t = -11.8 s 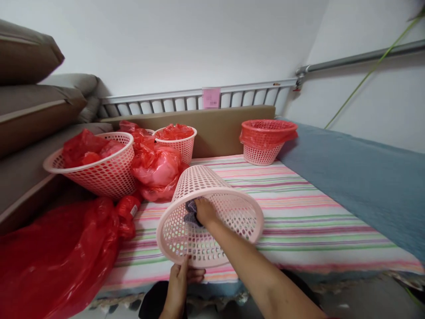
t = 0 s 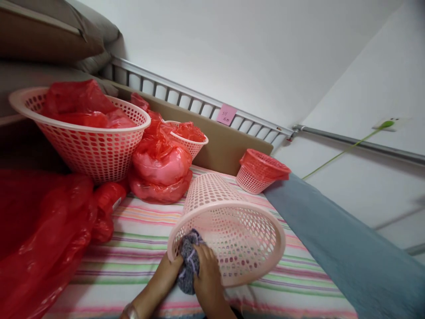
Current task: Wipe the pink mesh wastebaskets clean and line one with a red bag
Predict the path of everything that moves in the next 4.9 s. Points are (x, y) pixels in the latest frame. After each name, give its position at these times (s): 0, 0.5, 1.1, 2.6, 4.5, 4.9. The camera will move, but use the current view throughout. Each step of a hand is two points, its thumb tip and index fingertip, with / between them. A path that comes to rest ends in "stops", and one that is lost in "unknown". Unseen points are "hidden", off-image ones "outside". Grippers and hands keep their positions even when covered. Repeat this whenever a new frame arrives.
pink mesh wastebasket: (223, 230) (224, 225) (219, 226) stops
gray-purple cleaning cloth: (189, 260) (195, 220) (186, 257) (182, 255) (191, 220) (187, 259)
left hand: (187, 248)/(189, 236) (187, 251)/(189, 243) (183, 242)/(186, 234) (179, 240)/(182, 231) (182, 248)/(184, 247) (185, 251)/(186, 238)
right hand: (199, 266)/(191, 243) (198, 206)/(197, 202) (196, 264)/(189, 242) (193, 256)/(186, 236) (193, 205)/(191, 200) (196, 261)/(190, 244)

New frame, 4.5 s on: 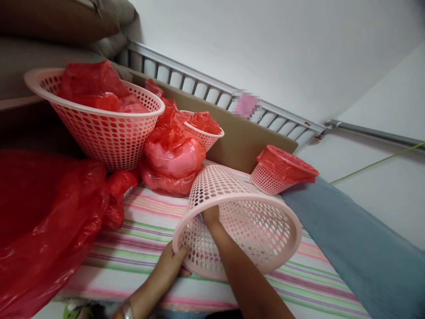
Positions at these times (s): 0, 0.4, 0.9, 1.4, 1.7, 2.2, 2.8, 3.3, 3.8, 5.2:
gray-purple cleaning cloth: (201, 215) (195, 256) (199, 235) (202, 219) (195, 246) (197, 228) (197, 220) (193, 250) (200, 215) (202, 219)
left hand: (191, 245)/(193, 243) (194, 249)/(195, 234) (196, 260)/(197, 249) (190, 251)/(193, 242) (191, 249)/(193, 234) (189, 251)/(191, 240) (187, 243)/(190, 233) (186, 242)/(190, 232) (186, 242)/(191, 240) (188, 247)/(190, 232)
right hand: (204, 200)/(201, 195) (205, 258)/(199, 240) unknown

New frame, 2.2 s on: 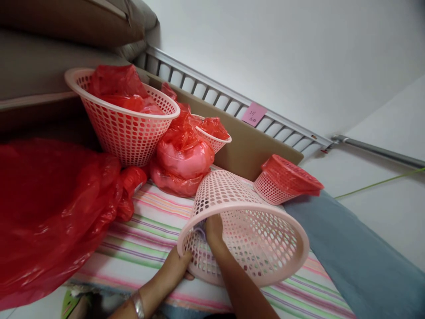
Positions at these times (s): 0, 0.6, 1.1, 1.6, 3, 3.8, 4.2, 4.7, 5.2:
gray-purple cleaning cloth: (201, 229) (201, 221) (196, 250) (203, 217) (205, 220) (202, 226) (205, 225) (195, 271) (207, 215)
left hand: (194, 249)/(195, 239) (192, 240)/(195, 232) (191, 240)/(195, 231) (192, 240)/(195, 239) (193, 245)/(194, 231) (195, 245)/(195, 235) (199, 248)/(198, 241) stops
right hand: (208, 212)/(204, 208) (208, 213)/(203, 206) (205, 248)/(198, 234) (206, 201)/(205, 199) (208, 203)/(206, 198) (209, 208)/(206, 203) (207, 206)/(206, 201) (207, 273)/(196, 249) (213, 195)/(216, 189)

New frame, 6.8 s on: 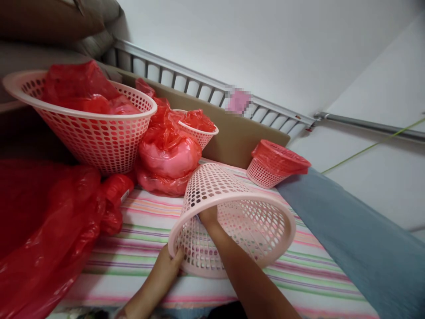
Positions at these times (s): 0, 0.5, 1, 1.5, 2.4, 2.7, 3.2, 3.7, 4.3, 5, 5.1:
gray-purple cleaning cloth: (194, 237) (191, 254) (196, 213) (187, 244) (193, 209) (194, 233) (197, 235) (195, 243) (192, 254) (195, 212) (194, 221)
left hand: (187, 244)/(188, 250) (187, 244)/(185, 233) (185, 243)/(188, 236) (182, 240)/(184, 229) (181, 236)/(183, 232) (190, 244)/(189, 229) (195, 250)/(193, 240) (188, 243)/(189, 244) (186, 244)/(187, 233) (184, 243)/(183, 233) (185, 244)/(182, 230)

